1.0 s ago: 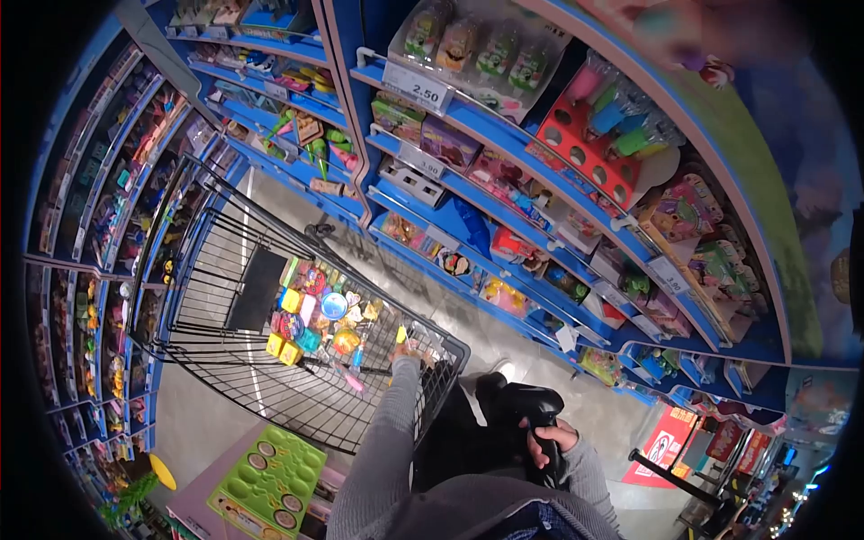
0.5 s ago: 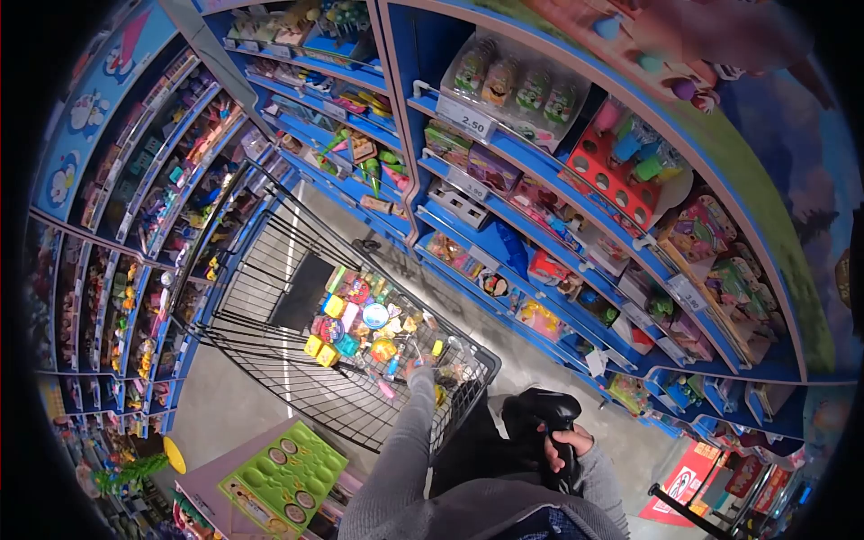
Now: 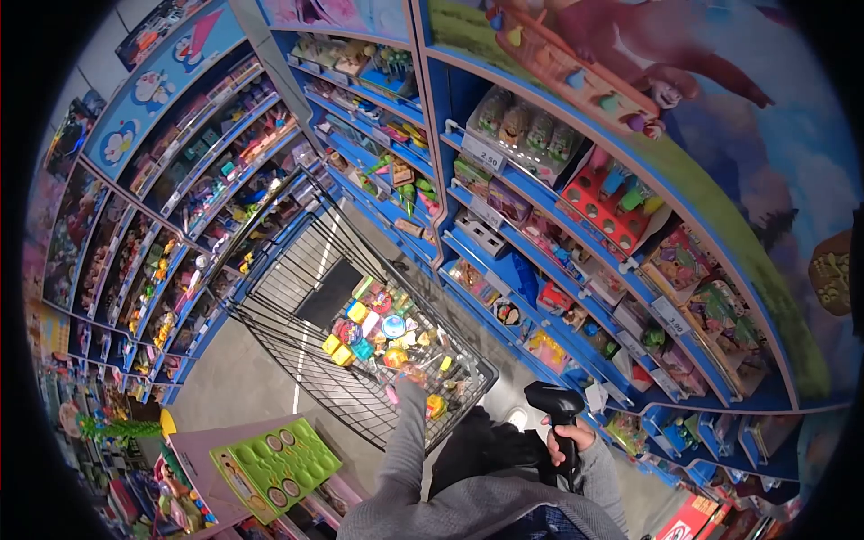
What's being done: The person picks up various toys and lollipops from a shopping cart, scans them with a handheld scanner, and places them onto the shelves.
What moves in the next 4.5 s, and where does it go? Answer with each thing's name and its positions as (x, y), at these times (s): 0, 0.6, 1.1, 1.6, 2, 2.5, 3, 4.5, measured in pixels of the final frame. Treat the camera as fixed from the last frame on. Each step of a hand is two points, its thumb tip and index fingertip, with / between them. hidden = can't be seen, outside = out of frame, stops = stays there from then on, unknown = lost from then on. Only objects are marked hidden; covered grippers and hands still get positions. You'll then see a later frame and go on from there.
black handheld barcode scanner: (555, 401) (601, 403) (619, 422) (650, 431) (659, 441) (674, 453) (660, 462) (679, 435)
yellow lollipop with white stick and tag: (414, 373) (515, 415) (578, 444) (587, 436) (596, 431) (614, 447) (625, 449) (609, 427)
yellow lollipop with white stick and tag: hidden (529, 421) (596, 445) (616, 438) (628, 443) (643, 456) (627, 489) (637, 446)
left hand: (410, 374)/(409, 371) (518, 436)/(531, 418) (559, 460)/(574, 445) (574, 442)/(595, 427) (590, 434)/(603, 431) (613, 455)/(625, 445) (619, 457)/(624, 439) (609, 442)/(619, 428)
right hand: (559, 429)/(545, 423) (589, 443)/(586, 423) (597, 466)/(602, 441) (618, 469)/(629, 441) (628, 476)/(638, 443) (642, 487)/(654, 451) (637, 494)/(644, 468) (640, 466)/(656, 438)

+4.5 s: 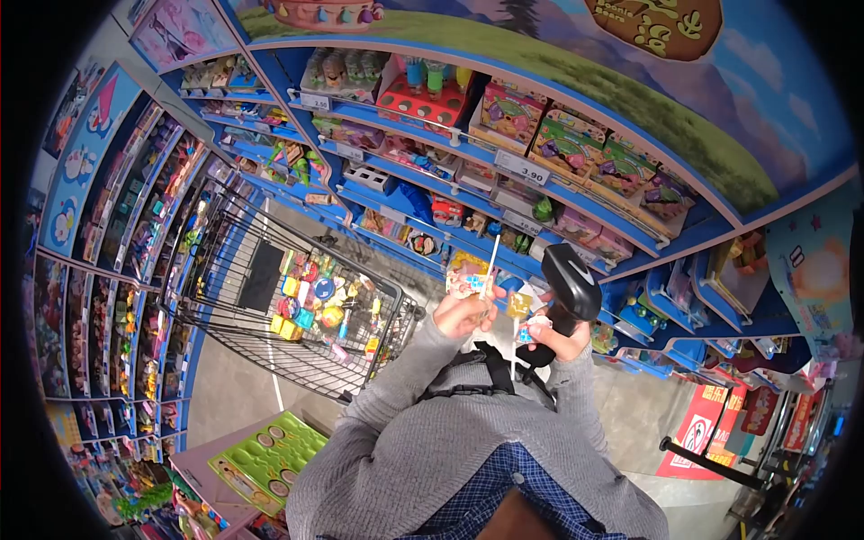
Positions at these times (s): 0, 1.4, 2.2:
black handheld barcode scanner: (571, 283) (551, 340) (675, 459)
yellow lollipop with white stick and tag: (475, 290) (498, 349) (622, 420)
yellow lollipop with white stick and tag: (520, 305) (515, 355) (625, 428)
left hand: (480, 305)/(491, 290) (498, 338)/(511, 342) (631, 416)/(627, 416)
right hand: (532, 328)/(544, 294) (525, 372)/(536, 356) (656, 472)/(658, 466)

